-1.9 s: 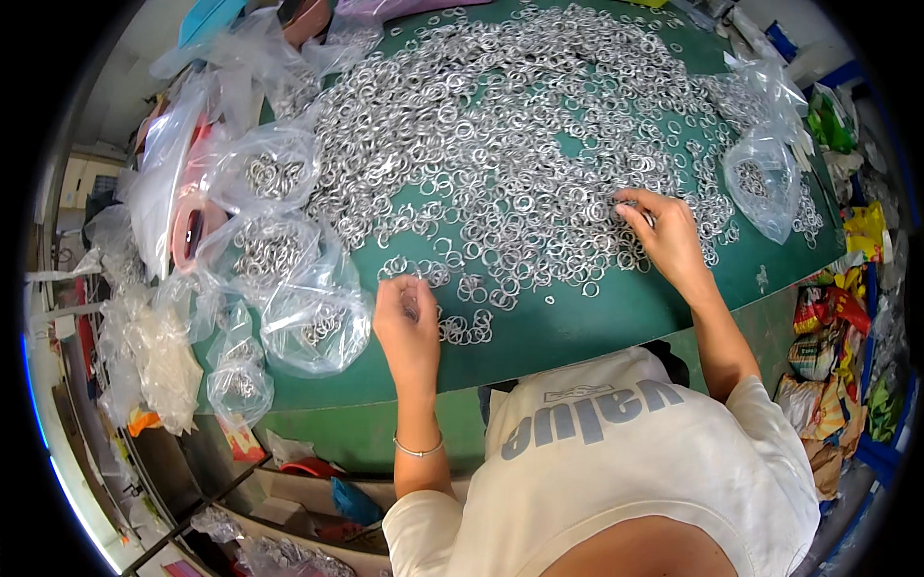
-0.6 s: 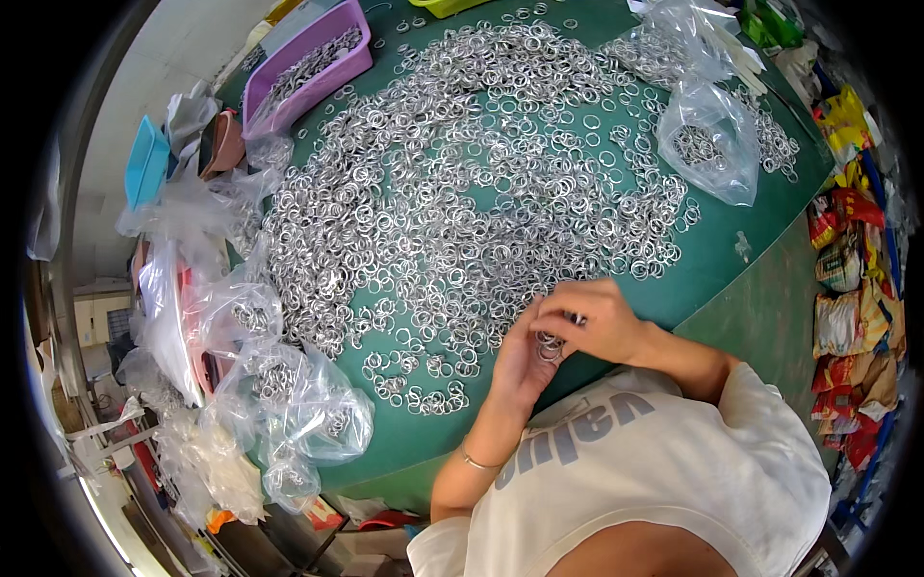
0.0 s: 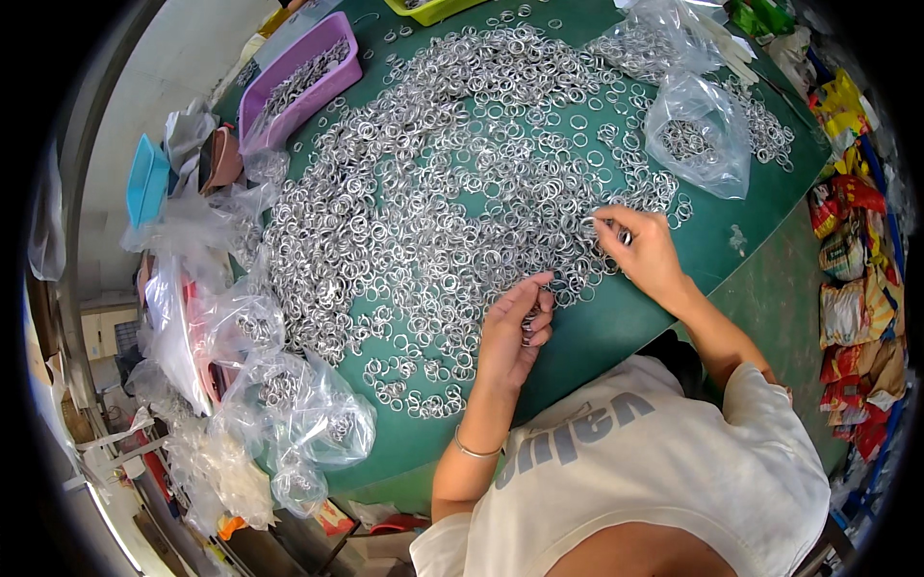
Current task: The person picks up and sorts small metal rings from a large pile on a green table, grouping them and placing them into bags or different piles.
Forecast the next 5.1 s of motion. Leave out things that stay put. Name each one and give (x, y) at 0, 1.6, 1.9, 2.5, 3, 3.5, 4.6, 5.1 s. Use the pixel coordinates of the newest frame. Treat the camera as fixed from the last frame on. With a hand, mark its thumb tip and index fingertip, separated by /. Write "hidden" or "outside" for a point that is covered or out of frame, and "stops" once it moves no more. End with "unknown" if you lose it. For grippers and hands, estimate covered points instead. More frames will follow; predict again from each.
handful of small metal rings: (530, 326) (359, 393) (247, 330) hidden hidden hidden hidden hidden
small bunch of metal rings: hidden hidden hidden hidden hidden hidden (398, 313) (395, 340)
left hand: (533, 286)/(549, 275) (329, 379)/(335, 367) (221, 339)/(226, 326) (481, 278)/(476, 244) (438, 347)/(435, 320) (455, 328)/(460, 307) (388, 315)/(395, 303) (402, 335)/(400, 326)
right hand: (597, 227)/(594, 221) (515, 351)/(510, 346) (514, 350)/(512, 344) (513, 316)/(493, 269) (564, 288)/(546, 264) (479, 272)/(476, 264) (447, 278)/(442, 269) (449, 267)/(471, 271)

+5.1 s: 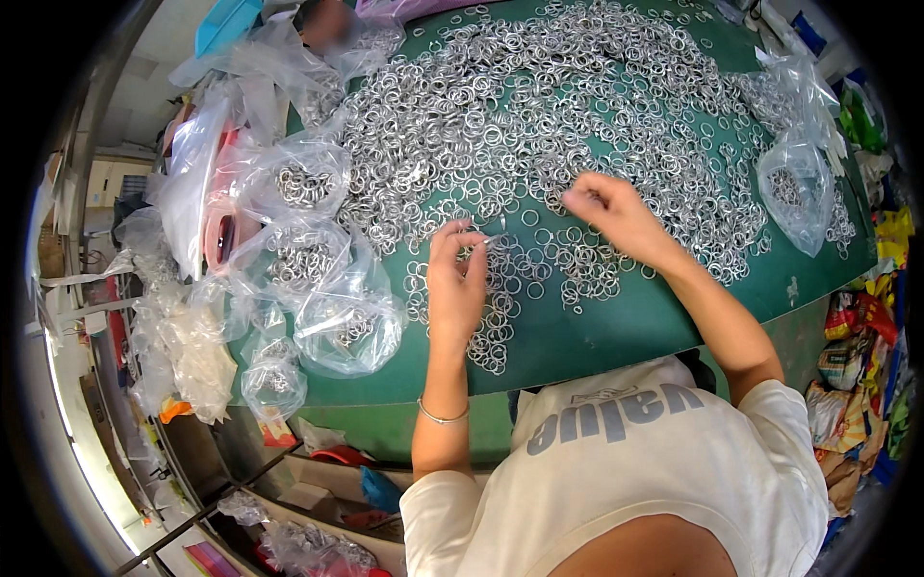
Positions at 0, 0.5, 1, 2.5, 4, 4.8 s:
small bunch of metal rings: (468, 251) (535, 236) hidden (611, 243) (513, 232) hidden
left hand: (478, 247)/(479, 238) (529, 223)/(539, 211) (593, 211)/(586, 199) (642, 242)/(640, 231) (530, 221)/(522, 216) (565, 237)/(567, 222)
right hand: (568, 195)/(583, 209) (606, 222)/(609, 217) (625, 214)/(633, 202) (647, 230)/(640, 229) (646, 235)/(649, 214) (681, 228)/(690, 206)

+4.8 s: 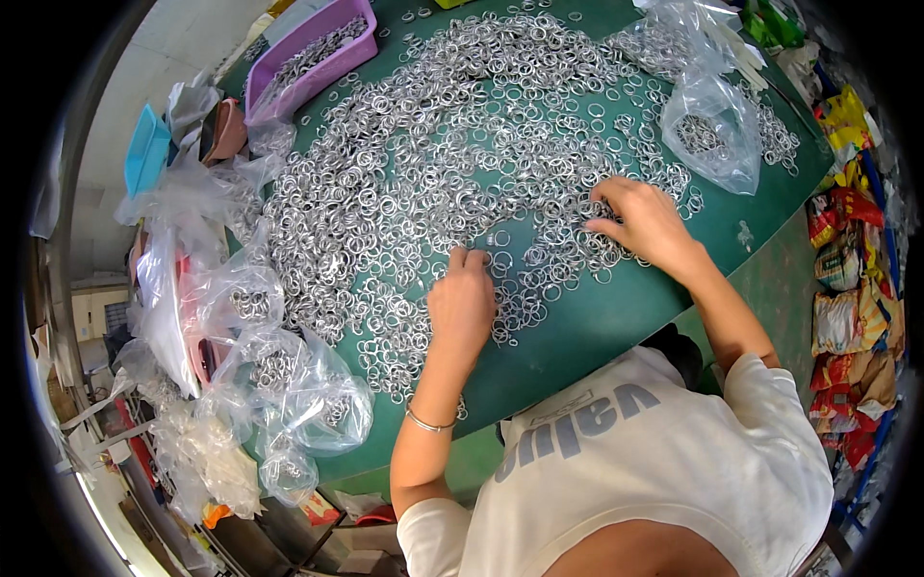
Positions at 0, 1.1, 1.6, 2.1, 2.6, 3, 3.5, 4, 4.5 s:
small bunch of metal rings: hidden (503, 251) (524, 253) (573, 242) (571, 238) (570, 235) (568, 231) (557, 228) hidden
bunch of large metal rings: hidden hidden hidden (674, 183) (666, 211) (655, 198) (640, 180) (630, 205) (633, 206)
left hand: (486, 275)/(483, 260) (511, 244)/(522, 237) (526, 218)/(538, 202) (587, 210)/(599, 198) (604, 196)/(603, 183) (562, 210)/(560, 200) (585, 222)/(581, 207) (584, 209)/(584, 197) (558, 220)/(568, 208)
right hand: (595, 224)/(598, 197) (617, 193)/(597, 175) (648, 215)/(640, 201) (655, 181)/(652, 182) (644, 209)/(639, 202) (618, 194)/(630, 197) (621, 182)/(629, 181) (603, 207)/(601, 204) (629, 170)/(622, 190)

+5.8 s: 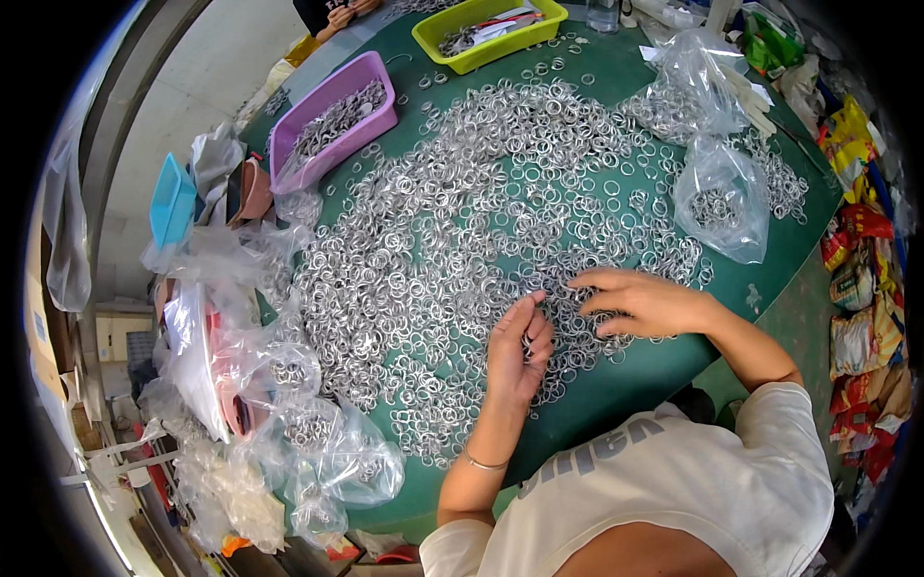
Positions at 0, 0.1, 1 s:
small bunch of metal rings: (525, 343) (518, 340) (507, 333)
left hand: (523, 298)/(540, 299) (516, 290)/(533, 295) (504, 288)/(520, 288)
right hand: (600, 326)/(586, 303) (592, 290)/(584, 274) (576, 230)/(572, 220)

